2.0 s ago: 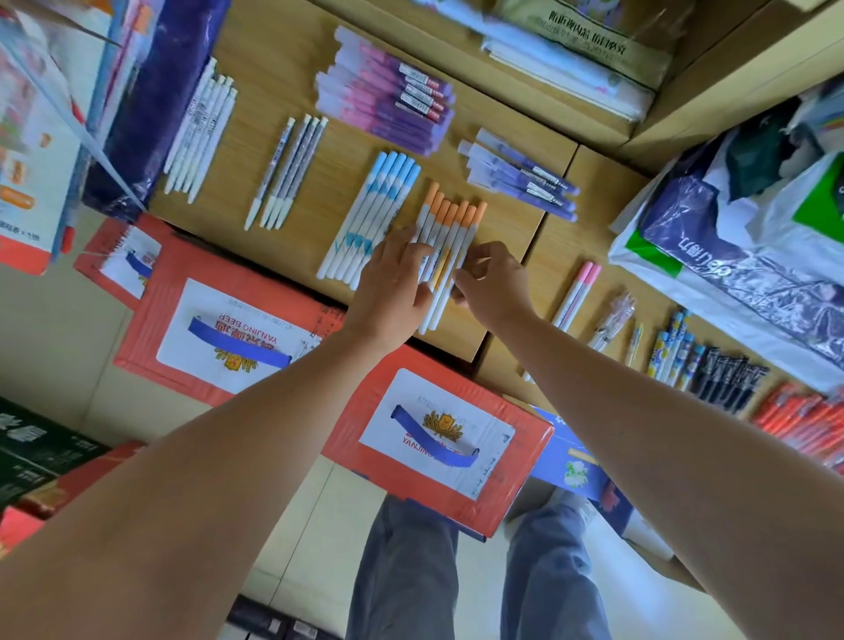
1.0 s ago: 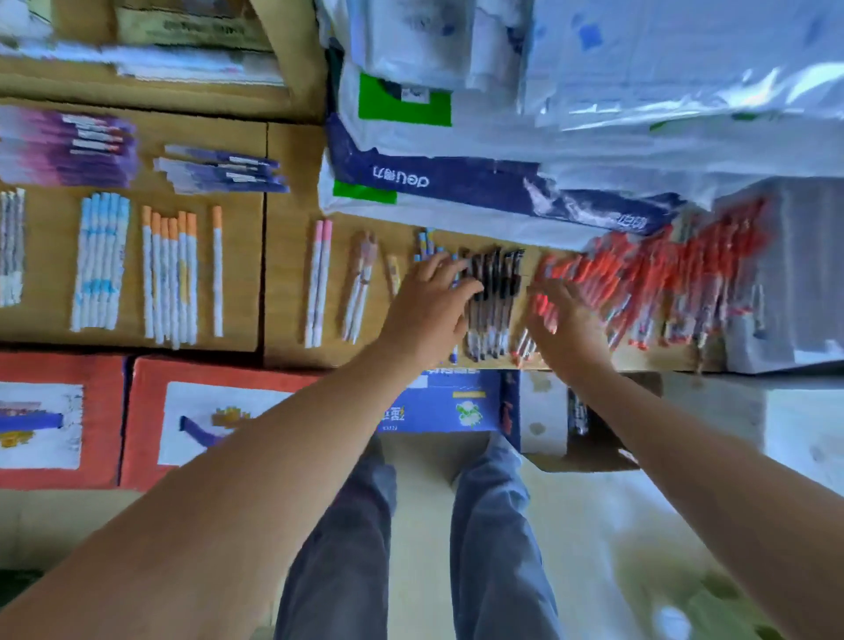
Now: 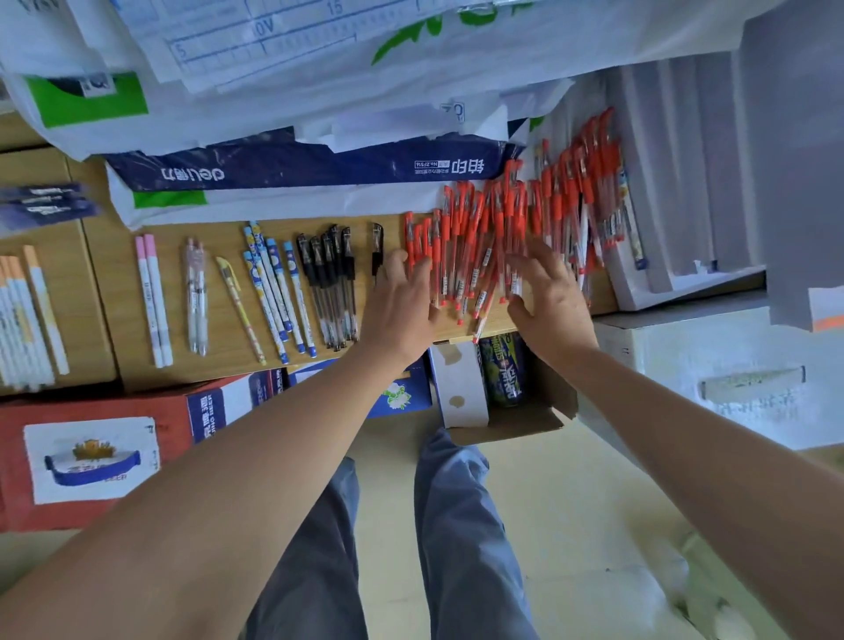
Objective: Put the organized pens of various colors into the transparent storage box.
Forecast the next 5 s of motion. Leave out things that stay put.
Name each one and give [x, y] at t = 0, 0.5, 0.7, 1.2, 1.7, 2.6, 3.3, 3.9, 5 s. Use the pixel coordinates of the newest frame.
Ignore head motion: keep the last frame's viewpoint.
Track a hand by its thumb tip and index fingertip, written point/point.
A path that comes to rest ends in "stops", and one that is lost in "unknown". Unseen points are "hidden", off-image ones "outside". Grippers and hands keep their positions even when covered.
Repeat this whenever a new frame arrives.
pile of red pens: [508, 238] [511, 234] [507, 230] [505, 226] [505, 222] [505, 230] [500, 228] [502, 229] [492, 221]
left hand: [434, 303]/[422, 251] [456, 313]/[485, 268] [463, 312]/[489, 272] [488, 304]/[516, 272] [516, 277]/[547, 239] [469, 276]/[509, 231] [458, 264]/[499, 196] [452, 274]/[497, 220] [462, 271]/[510, 237]
right hand: [518, 298]/[510, 254] [538, 293]/[534, 255] [526, 299]/[516, 265] [544, 281]/[554, 245] [545, 281]/[553, 250] [575, 223]/[604, 200] [504, 242]/[522, 225] [550, 247]/[566, 233] [523, 243]/[519, 218]

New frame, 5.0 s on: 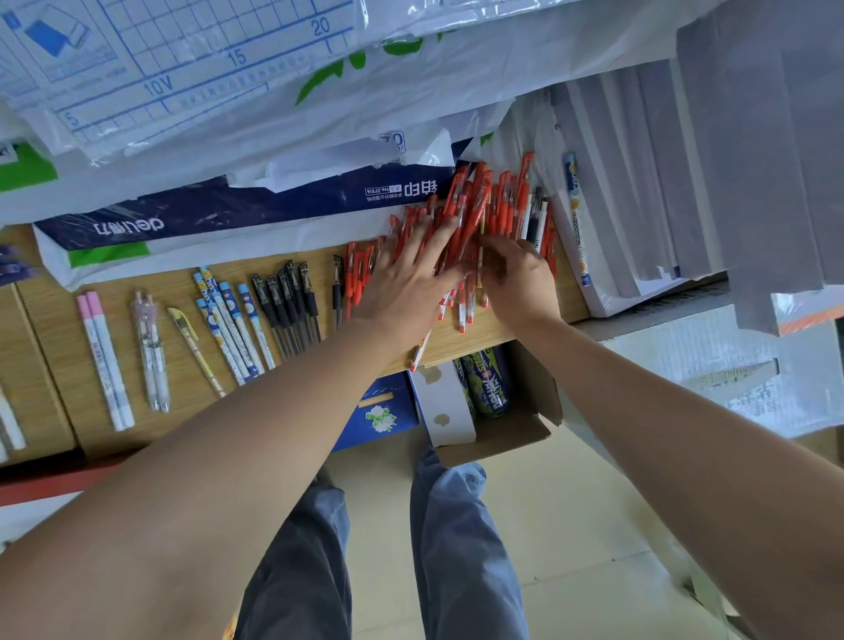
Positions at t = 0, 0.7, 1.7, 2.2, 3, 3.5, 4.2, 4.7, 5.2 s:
yellow patterned pen: [480, 264] [480, 264] [476, 259] [448, 267] [436, 270] [350, 310] outside outside outside
pair of white pens: [534, 227] [534, 227] [534, 227] [533, 254] [537, 260] [485, 271] [144, 462] outside outside
blue patterned pen: [578, 219] [578, 219] [566, 215] [559, 234] [559, 234] [559, 234] [559, 234] hidden hidden
left hand: [428, 295]/[473, 256] [426, 301]/[467, 258] [466, 249]/[450, 260] [452, 266]/[438, 293] [449, 267]/[437, 291] [397, 284]/[403, 293] [111, 393]/[110, 420] outside outside
right hand: [486, 261]/[480, 235] [471, 265]/[496, 268] [553, 280]/[569, 266] [536, 271]/[542, 274] [518, 274]/[530, 286] [476, 267]/[473, 289] [151, 440]/[160, 447] outside/[4, 483] outside

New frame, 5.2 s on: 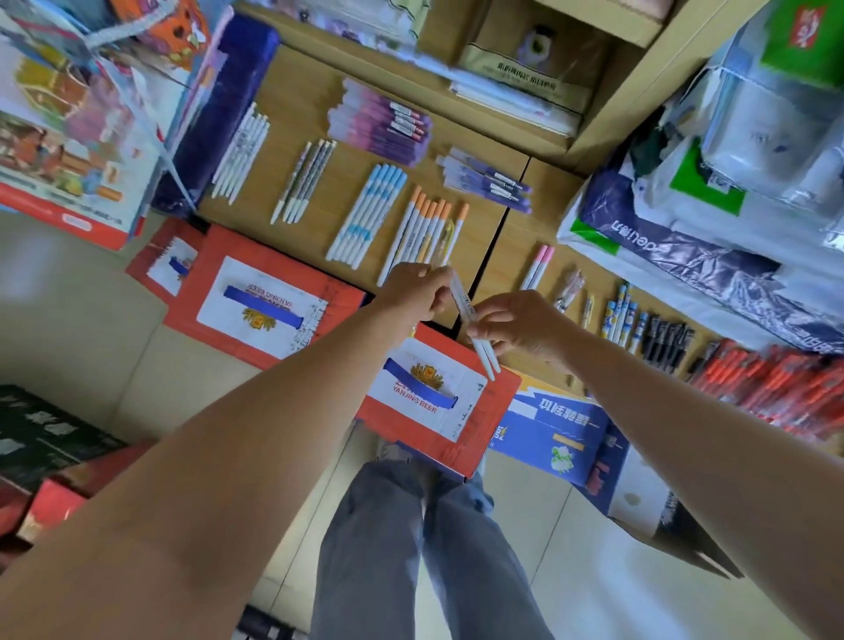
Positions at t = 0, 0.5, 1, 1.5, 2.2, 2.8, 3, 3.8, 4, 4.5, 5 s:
yellow patterned pen: [437, 261] [275, 201] [192, 190] [190, 203] [248, 175] [327, 173] [333, 190] [543, 313] [589, 341] [586, 330] [593, 328]
pair of white pens: [475, 327] [377, 239] [256, 175] [258, 165] stops
left hand: [448, 273]/[451, 287] [282, 205]/[289, 220] [187, 204]/[197, 221] [191, 214]/[201, 223] [241, 189]/[249, 202] [278, 196]/[282, 178] [294, 201]/[292, 175] [469, 288]/[486, 281] [505, 321]/[529, 298] [534, 331]/[537, 308] [547, 332]/[555, 307]
right hand: [468, 332]/[465, 319] [368, 245]/[377, 237] [247, 183]/[261, 177] [268, 186]/[271, 177] [250, 164]/[254, 169] [326, 179]/[324, 173] [330, 189]/[337, 187] [536, 300]/[546, 293] [582, 338]/[591, 331] [582, 333]/[599, 326] [597, 338]/[599, 324]

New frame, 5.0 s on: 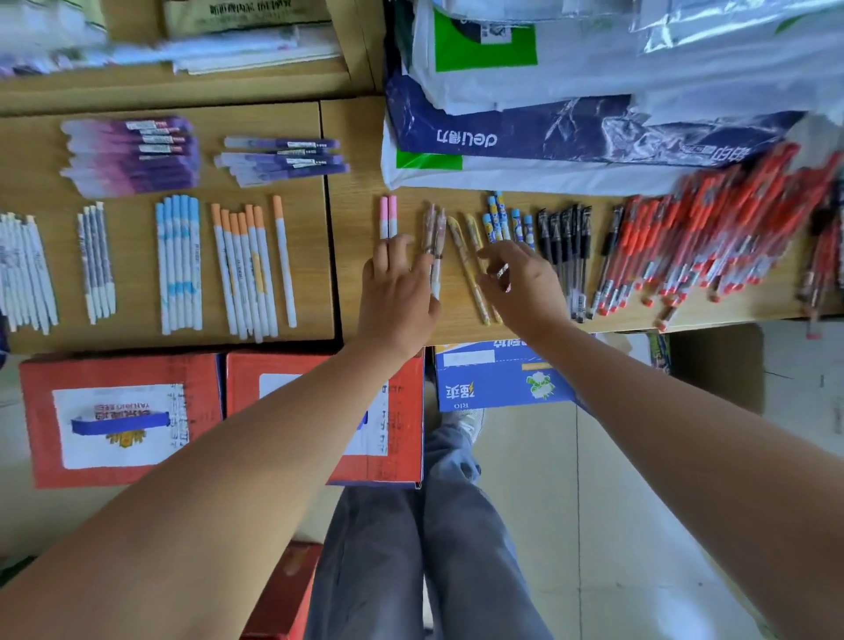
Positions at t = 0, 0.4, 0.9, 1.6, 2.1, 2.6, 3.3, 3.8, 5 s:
pile of red pens: [705, 238] [705, 238] [705, 238] [708, 226] [717, 233] [741, 218] [731, 226] stops
blue patterned pen: hidden [838, 234] [838, 234] [838, 234] [838, 234] [836, 208] [822, 220] [815, 245] [720, 283]
black gel pen: hidden [822, 237] [822, 237] [822, 237] [822, 237] [822, 237] [822, 237] [822, 237] [798, 248]
left hand: [427, 296]/[425, 263] [516, 287]/[535, 267] [649, 293]/[646, 259] [650, 278]/[633, 239] [669, 286]/[660, 240] [715, 288]/[753, 235] [709, 286]/[745, 234] [720, 275]/[743, 233] [760, 242]/[762, 260]
right hand: [484, 275]/[482, 257] [616, 296]/[614, 276] [703, 311]/[699, 260] [711, 274]/[755, 214] [755, 278]/[766, 219] [828, 261]/outside [816, 274]/[835, 247] [834, 250]/outside [790, 267]/[803, 275]

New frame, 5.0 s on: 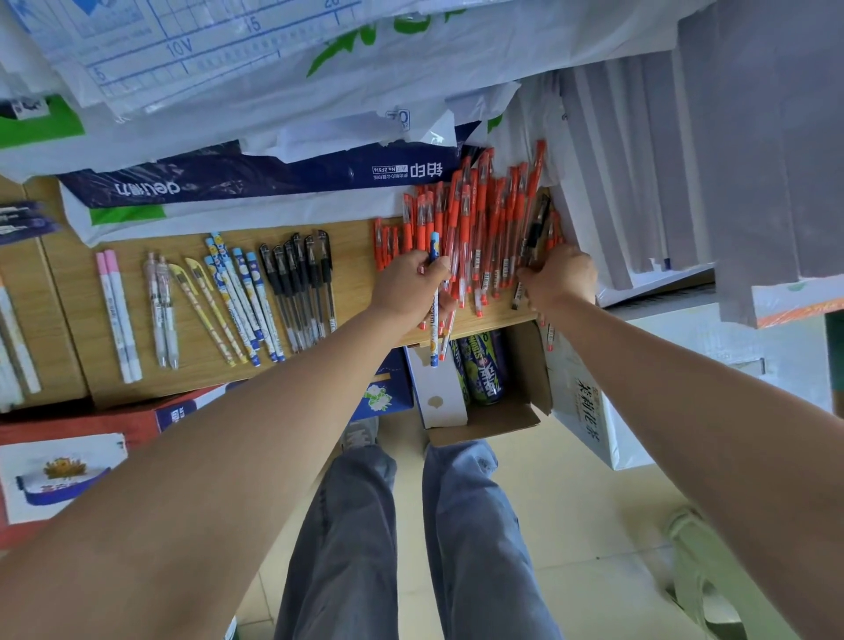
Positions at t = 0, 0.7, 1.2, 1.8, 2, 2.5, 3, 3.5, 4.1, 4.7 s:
yellow patterned pen: [216, 310] [216, 310] [216, 310] [216, 310] [216, 310] [216, 310] [216, 310] [216, 310] [197, 308] [179, 304]
blue patterned pen: [434, 298] [413, 305] [211, 403] outside outside [27, 404] [66, 367] [97, 337] [60, 323] [60, 323]
black gel pen: [531, 248] [439, 303] [269, 373] [79, 413] [88, 401] [291, 298] [292, 292] hidden hidden hidden
pair of pink-capped white pens: [119, 317] [119, 317] [119, 317] [119, 317] [119, 317] [119, 317] [119, 317] [119, 317] [119, 317] [114, 296]
yellow patterned pen: [202, 314] [202, 314] [202, 314] [202, 314] [202, 314] [202, 314] [202, 314] [202, 314] [182, 300] [171, 309]
left hand: [447, 257]/[450, 275] [409, 246]/[408, 250] [224, 319]/[244, 318] outside/[13, 417] outside/[21, 413] [139, 349]/[153, 350] [181, 323]/[180, 338] [199, 316]/[205, 308] [197, 344]/[200, 313] [130, 323]/[108, 308]
right hand: [521, 268]/[539, 273] [441, 323]/[443, 309] [266, 385]/[286, 375] [80, 416]/[99, 402] [93, 394]/[111, 402] [294, 313]/[308, 294] [289, 295]/[297, 285] [248, 326]/[257, 321] [254, 309]/[269, 296] [185, 317]/[192, 310]

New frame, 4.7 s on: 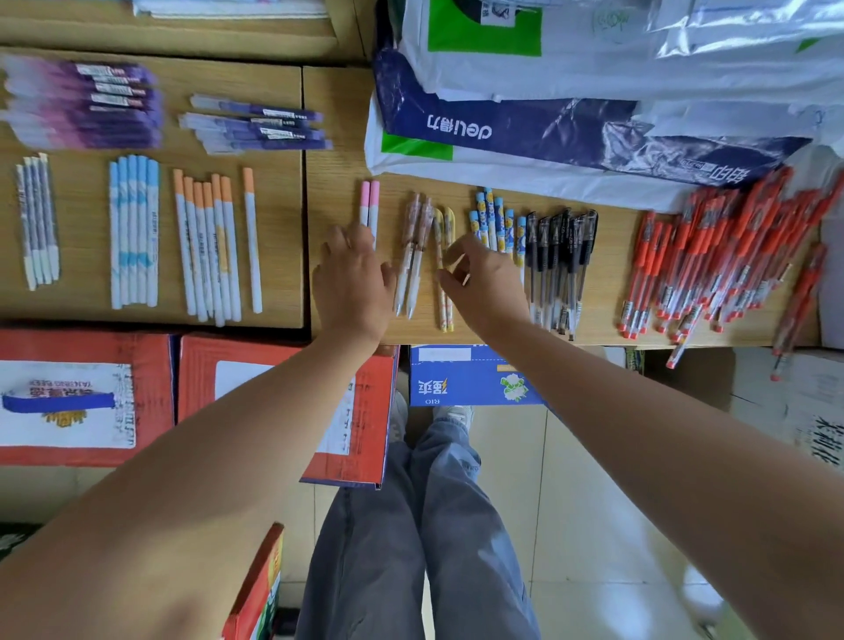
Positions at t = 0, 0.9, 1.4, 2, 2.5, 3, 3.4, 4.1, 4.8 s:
pile of red pens: [719, 257] [719, 257] [719, 257] [719, 257] [719, 257] [709, 250] [706, 244] [719, 248] [719, 253]
bunch of black gel pens: [559, 268] [559, 268] [559, 268] [552, 260] [575, 254] [595, 244] [585, 271] stops
pair of pink-capped white pens: [368, 231] [336, 234] [335, 251] stops
pair of clear pinkish pens: [413, 255] [413, 255] [386, 241] [386, 252] stops
left hand: [381, 262]/[364, 242] [350, 263]/[321, 240] [386, 290]/[388, 262] [491, 289]/[510, 264] [493, 306]/[512, 278] [628, 295]/[641, 276] [687, 293]/[669, 244] [709, 297]/[688, 244] [698, 296]/[694, 240]
right hand: [445, 270]/[450, 263] [412, 256]/[437, 232] [424, 259]/[449, 241] [552, 280]/[585, 259] [559, 280]/[598, 254] [697, 288]/[730, 271] [697, 295]/[734, 239] [757, 300]/[788, 270] [721, 333]/[727, 344]

